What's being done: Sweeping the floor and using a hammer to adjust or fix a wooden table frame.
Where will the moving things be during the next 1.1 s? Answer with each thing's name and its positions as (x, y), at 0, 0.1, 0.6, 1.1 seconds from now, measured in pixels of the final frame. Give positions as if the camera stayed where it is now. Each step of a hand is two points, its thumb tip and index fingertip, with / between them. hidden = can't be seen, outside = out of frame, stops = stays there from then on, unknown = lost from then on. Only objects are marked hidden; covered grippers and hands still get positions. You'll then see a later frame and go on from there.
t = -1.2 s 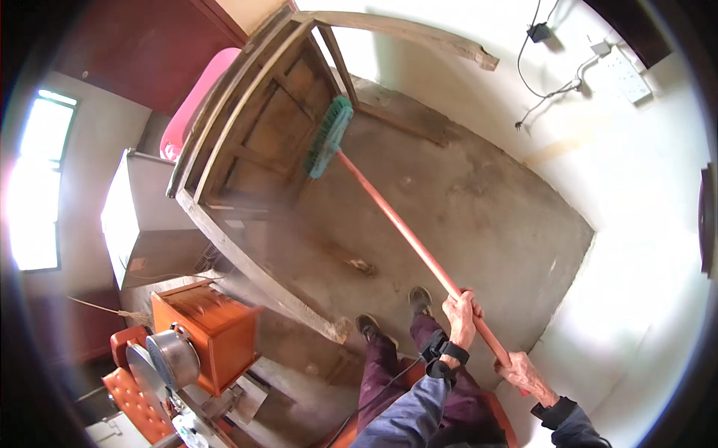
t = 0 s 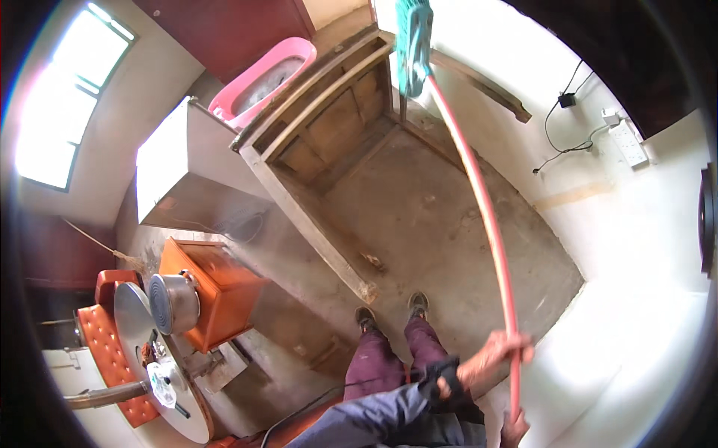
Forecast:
broom with red handle and green bristles: (485, 207) (496, 196) (357, 247) (328, 233)
left hand: (529, 336)/(526, 354) (528, 270)/(528, 287) (439, 314)/(443, 330) (447, 323)/(451, 326)
right hand: (509, 414)/(516, 409) (521, 386)/(527, 388) (511, 415)/(517, 415) (480, 406)/(485, 399)

